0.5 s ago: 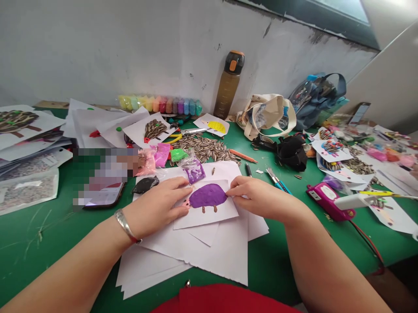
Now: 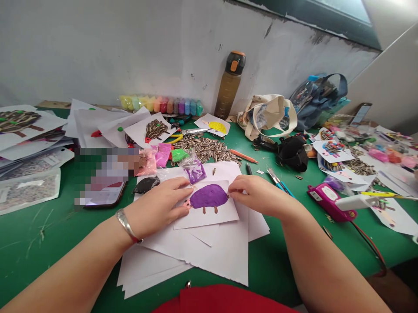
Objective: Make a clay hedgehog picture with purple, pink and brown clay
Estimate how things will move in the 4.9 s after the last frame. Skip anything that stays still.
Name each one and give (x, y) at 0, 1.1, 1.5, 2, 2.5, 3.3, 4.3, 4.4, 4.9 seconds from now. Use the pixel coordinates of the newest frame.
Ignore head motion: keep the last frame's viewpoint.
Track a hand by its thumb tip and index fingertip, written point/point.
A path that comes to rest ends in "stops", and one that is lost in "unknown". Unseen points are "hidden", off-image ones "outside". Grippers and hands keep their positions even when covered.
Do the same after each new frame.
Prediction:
bag of purple clay: (195, 172) (185, 158) (177, 161) stops
left hand: (190, 205)/(195, 199) (189, 206)/(192, 202) (190, 204)/(190, 203) (189, 200)/(194, 195) (184, 186)/(187, 181) (182, 183)/(185, 185) (183, 184)/(189, 183) (182, 185)/(188, 184) (179, 185)/(185, 187)

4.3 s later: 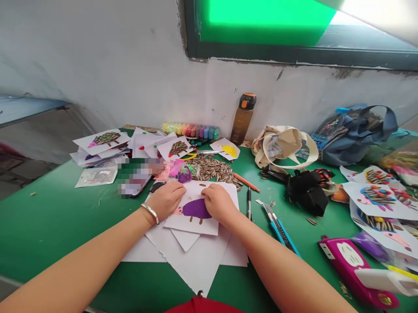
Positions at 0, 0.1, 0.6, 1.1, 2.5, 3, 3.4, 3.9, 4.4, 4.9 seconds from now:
bag of brown clay: (155, 168) (155, 168) (155, 168) (155, 168) (155, 168) (155, 168) (156, 166) (172, 162) stops
left hand: (182, 194)/(188, 194) (181, 194)/(187, 195) (179, 194)/(184, 197) (179, 193)/(184, 196) (181, 200)/(189, 200) (181, 200)/(189, 199) (164, 174)/(167, 171) (179, 171)/(184, 168) (181, 182)/(186, 175) (181, 201)/(190, 200)
right hand: (208, 195)/(201, 197) (208, 195)/(201, 196) (209, 193)/(201, 194) (225, 174)/(220, 173) (218, 193)/(214, 191) (216, 196)/(213, 196) stops

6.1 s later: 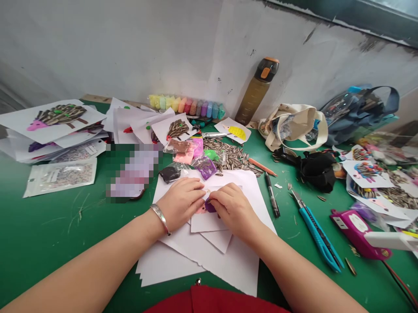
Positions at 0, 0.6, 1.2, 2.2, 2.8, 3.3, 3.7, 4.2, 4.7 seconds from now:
paper card with purple clay hedgehog: (210, 213) (210, 213) (210, 212) (219, 208) (213, 212) stops
short brown twig: (219, 175) (219, 175) (219, 175) (219, 173) (210, 202) (209, 203) stops
right hand: (213, 199)/(209, 204) (211, 199)/(210, 207) (214, 198)/(213, 204) (223, 173)/(219, 178) (219, 201)/(211, 204) (215, 204)/(209, 207) (215, 202)/(210, 205) stops

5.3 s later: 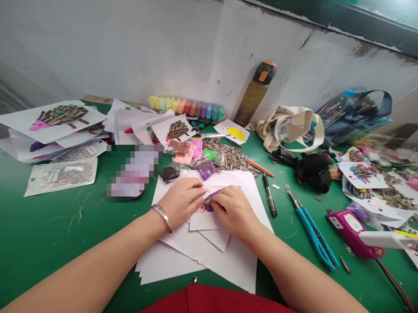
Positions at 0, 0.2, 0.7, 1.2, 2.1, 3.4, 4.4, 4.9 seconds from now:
paper card with purple clay hedgehog: (210, 211) (214, 209) (219, 207) (219, 207) (214, 211) (210, 211) stops
short brown twig: hidden hidden hidden (255, 173) (210, 203) stops
right hand: (214, 201)/(213, 208) (222, 193)/(220, 199) (258, 176)/(252, 176) (259, 174)/(255, 177) (218, 205)/(212, 209) (216, 206)/(209, 208) (213, 206)/(208, 210) (217, 205)/(216, 213)

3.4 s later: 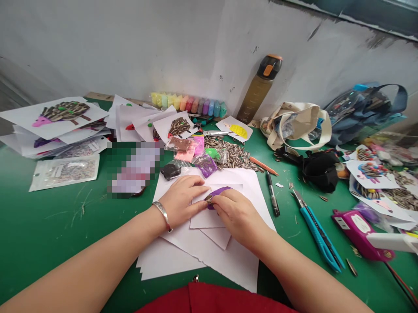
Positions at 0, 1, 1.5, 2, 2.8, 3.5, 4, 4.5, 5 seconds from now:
paper card with purple clay hedgehog: (212, 209) (210, 210) (211, 209) (211, 209) (212, 208) (212, 208) (212, 208) (219, 205) (221, 205)
right hand: (217, 204)/(211, 206) (214, 203)/(209, 208) (218, 202)/(217, 211) (217, 202)/(217, 213) (218, 200)/(217, 211) (216, 201)/(214, 209) (217, 201)/(214, 208) (228, 191)/(223, 195) (266, 168)/(261, 172)

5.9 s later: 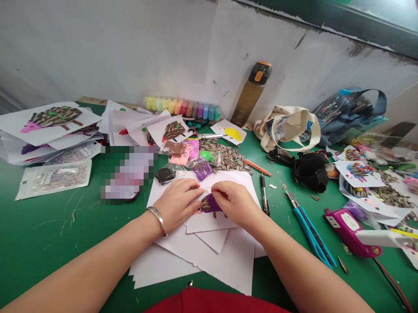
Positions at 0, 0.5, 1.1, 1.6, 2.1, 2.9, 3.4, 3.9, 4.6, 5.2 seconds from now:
short brown twig: (212, 191) (208, 197) (206, 199) (207, 198) (207, 198) (207, 198) hidden hidden hidden hidden
short brown twig: hidden hidden hidden hidden hidden (249, 167) (215, 194) (210, 198) stops
right hand: (218, 194)/(215, 202) (213, 195)/(212, 201) (211, 195)/(211, 203) (215, 194)/(211, 201) (239, 176)/(231, 177) (257, 168)/(249, 169) (225, 194)/(214, 196) (220, 197)/(213, 203) (217, 198)/(214, 204) (215, 198)/(211, 204)

